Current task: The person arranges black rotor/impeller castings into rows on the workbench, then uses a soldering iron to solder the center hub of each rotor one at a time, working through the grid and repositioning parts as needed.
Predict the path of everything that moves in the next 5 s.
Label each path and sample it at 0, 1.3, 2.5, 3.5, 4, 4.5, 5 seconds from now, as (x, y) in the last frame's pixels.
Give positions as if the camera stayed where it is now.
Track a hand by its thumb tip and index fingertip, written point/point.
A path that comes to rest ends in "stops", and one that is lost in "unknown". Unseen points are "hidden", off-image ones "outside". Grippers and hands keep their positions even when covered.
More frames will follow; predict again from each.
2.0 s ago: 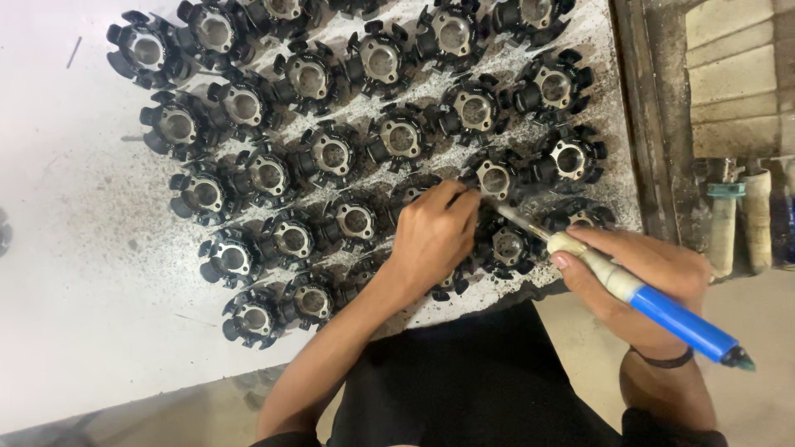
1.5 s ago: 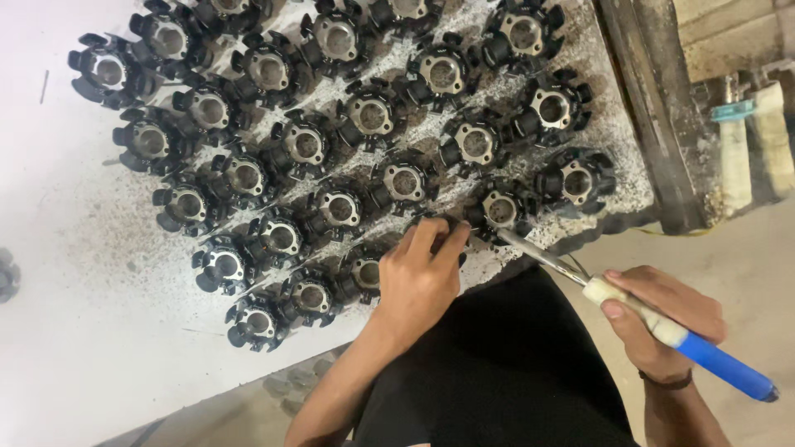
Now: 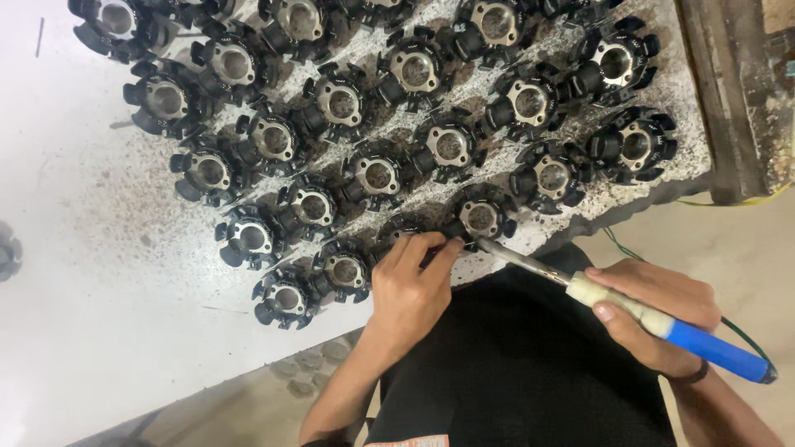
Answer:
blue-handled soldering iron: (621, 308) (612, 209) (588, 111) (575, 26) outside outside outside
thin solder wire: hidden hidden hidden hidden (339, 238) (348, 238) (302, 172)
left hand: (442, 258)/(456, 240) (419, 199)/(430, 172) (392, 122)/(401, 96) (314, 43)/(306, 8) (368, 36)/(373, 20) (380, 20)/outside outside
right hand: (598, 300)/(594, 267) (595, 205)/(591, 176) (568, 105)/(566, 87) (558, 14)/outside outside outside outside

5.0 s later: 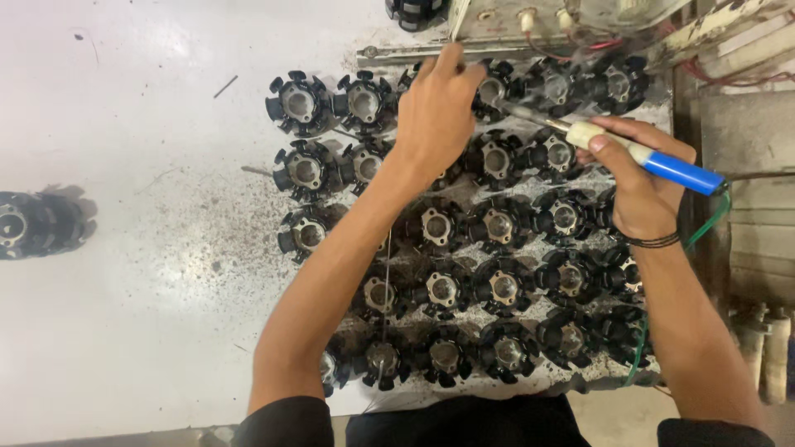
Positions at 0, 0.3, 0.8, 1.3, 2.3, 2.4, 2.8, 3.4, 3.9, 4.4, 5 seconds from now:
blue-handled soldering iron: (615, 145) (604, 138) (611, 98) (548, 122) (529, 90) (530, 88) (541, 183) (544, 165) (562, 165) (553, 270) (550, 247)
thin solder wire: (388, 271) (390, 270) (396, 270) (352, 266) (373, 268) (372, 263) (345, 303) (353, 383) (355, 375) (339, 397) (340, 398)
left hand: (464, 89)/(485, 62) (461, 114)/(469, 108) (469, 109)/(477, 100) (386, 101)/(397, 94) (414, 106)/(416, 97) (411, 96)/(412, 89) (387, 174)/(404, 155) (411, 180)/(419, 164) (406, 173)/(411, 161) (400, 240)/(416, 226) (419, 237)/(427, 225)
right hand: (597, 141)/(596, 123) (586, 136)/(588, 114) (581, 91)/(580, 83) (535, 126)/(533, 103) (505, 86)/(504, 82) (507, 82)/(506, 78) (528, 180)/(527, 160) (523, 157)/(522, 156) (546, 157)/(538, 153) (537, 263)/(539, 243) (523, 229)/(531, 226)

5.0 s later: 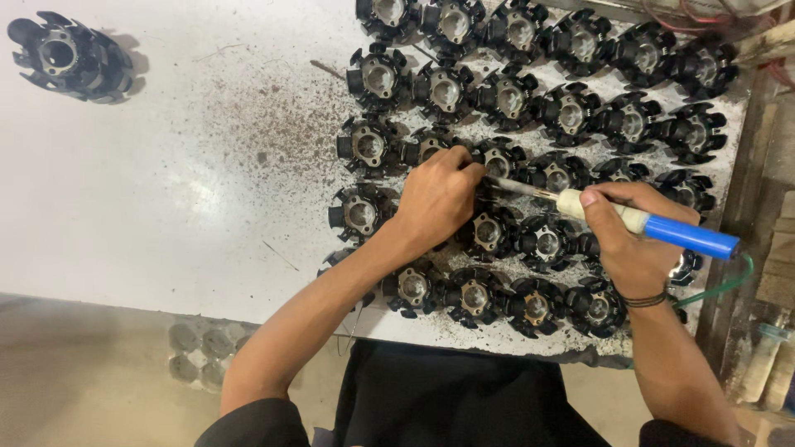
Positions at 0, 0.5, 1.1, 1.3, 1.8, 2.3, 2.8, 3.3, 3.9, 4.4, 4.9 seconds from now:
blue-handled soldering iron: (609, 214) (591, 313) (586, 339) (585, 335) (614, 338) (559, 427) (552, 432) (544, 435) (519, 399) (500, 406) (497, 409)
thin solder wire: (354, 325) hidden hidden hidden (445, 239) (453, 313) (361, 334) hidden hidden hidden hidden
left hand: (468, 184)/(479, 173) (427, 252)/(453, 228) (455, 265)/(467, 247) (459, 262)/(469, 245) (430, 259)/(443, 243) (423, 326)/(447, 307) (436, 332)/(453, 312) (438, 327)/(454, 310) (360, 334)/(387, 309) (374, 337)/(394, 310) (378, 327)/(398, 302)
right hand: (587, 190)/(592, 190) (581, 300)/(587, 282) (558, 319)/(570, 299) (555, 314)/(569, 291) (580, 326)/(591, 302) (537, 413)/(549, 387) (526, 408)/(542, 388) (521, 414)/(534, 396) (497, 392)/(504, 365) (474, 391)/(486, 369) (471, 395)/(479, 373)

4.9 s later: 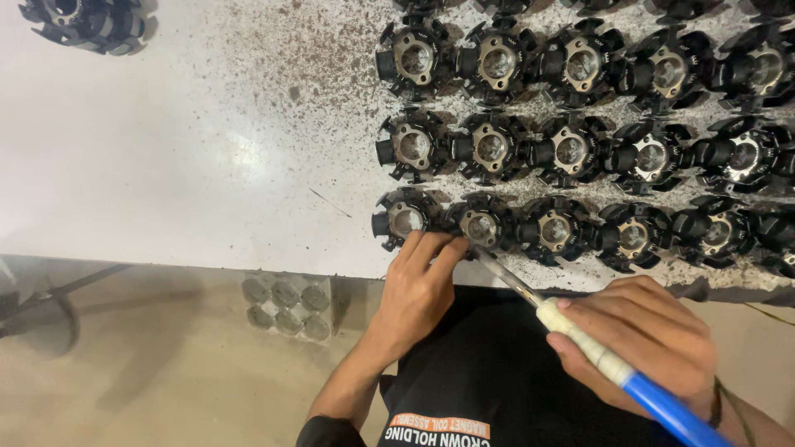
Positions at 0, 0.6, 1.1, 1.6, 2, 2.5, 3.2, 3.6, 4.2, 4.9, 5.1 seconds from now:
blue-handled soldering iron: (594, 351) (622, 260) (613, 255) (626, 236) (640, 211) (646, 140) (644, 112) (653, 106) (674, 12) outside outside
thin solder wire: hidden hidden (472, 165) (367, 251) hidden hidden hidden hidden (373, 229) (378, 244) (378, 243)
left hand: (442, 269)/(464, 240) (432, 183)/(456, 152) (444, 187)/(460, 160) (458, 184)/(470, 161) (459, 178)/(465, 154) (450, 75)/(468, 49) (466, 96)/(478, 76) (469, 85)/(473, 71) outside outside outside
right hand: (560, 337)/(569, 312) (610, 259)/(618, 228) (600, 249)/(607, 217) (603, 215)/(616, 196) (625, 200)/(630, 177) (638, 136)/(654, 105) (620, 92)/(631, 72) (633, 90)/(636, 79) (663, 13)/outside outside outside

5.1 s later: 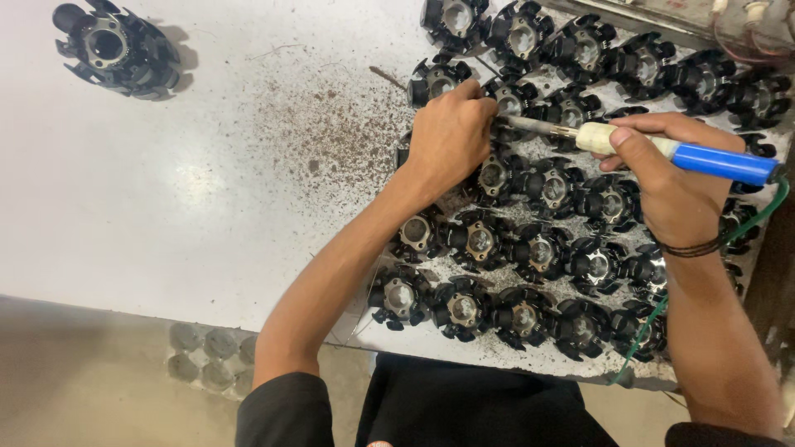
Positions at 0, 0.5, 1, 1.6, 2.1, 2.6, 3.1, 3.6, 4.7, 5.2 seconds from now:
blue-handled soldering iron: (634, 145) (660, 159) outside outside outside outside outside outside hidden hidden
cream soldering iron with teal collar: hidden hidden outside outside (792, 423) outside (600, 317) (601, 338) (614, 115) (618, 91)
thin solder wire: (363, 313) (361, 291) (448, 338) (549, 392) (571, 384) (519, 335) hidden hidden (309, 170) (317, 208)
left hand: (482, 121)/(490, 116) (463, 97)/(465, 89) (451, 129)/(470, 128) (553, 387)/(547, 387) (570, 378)/(564, 377) (519, 331)/(515, 331) (546, 306)/(556, 308) (444, 232)/(450, 229) (479, 39)/(496, 30) (481, 51)/(492, 44)
right hand: (620, 132)/(614, 129) (650, 151)/(644, 141) outside outside (746, 415)/(773, 426) outside (586, 368)/(620, 358) (573, 343)/(557, 280) (591, 116)/(592, 90) (600, 91)/(601, 67)

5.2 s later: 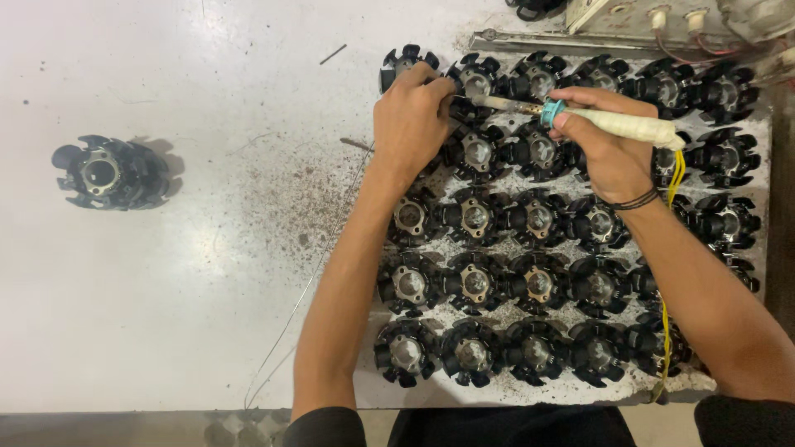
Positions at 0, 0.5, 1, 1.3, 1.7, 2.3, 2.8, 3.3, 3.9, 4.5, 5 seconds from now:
cream soldering iron with teal collar: (574, 118) (575, 111) (571, 90) (592, 76) (518, 103) (503, 89) (498, 85) (524, 170) (507, 156) (528, 256) (510, 252)
thin solder wire: (313, 273) (321, 268) (321, 281) (311, 284) (296, 272) (307, 269) (315, 273) (308, 286) (321, 293) (313, 327) (315, 351)
left hand: (441, 100)/(449, 92) (441, 100)/(448, 92) (451, 103)/(454, 98) (422, 80)/(427, 76) (377, 98)/(385, 86) (385, 98)/(391, 90) (394, 98)/(402, 86) (366, 175)/(378, 152) (392, 173)/(398, 158) (375, 246)/(388, 222) (394, 248)/(400, 230)
right hand: (560, 118)/(555, 95) (565, 110)/(557, 90) (558, 91)/(548, 78) (577, 76)/(566, 62) (510, 105)/(502, 84) (487, 90)/(478, 76) (480, 86)/(473, 72) (510, 169)/(504, 146) (489, 155)/(481, 142) (514, 255)/(507, 229) (493, 252)/(485, 227)

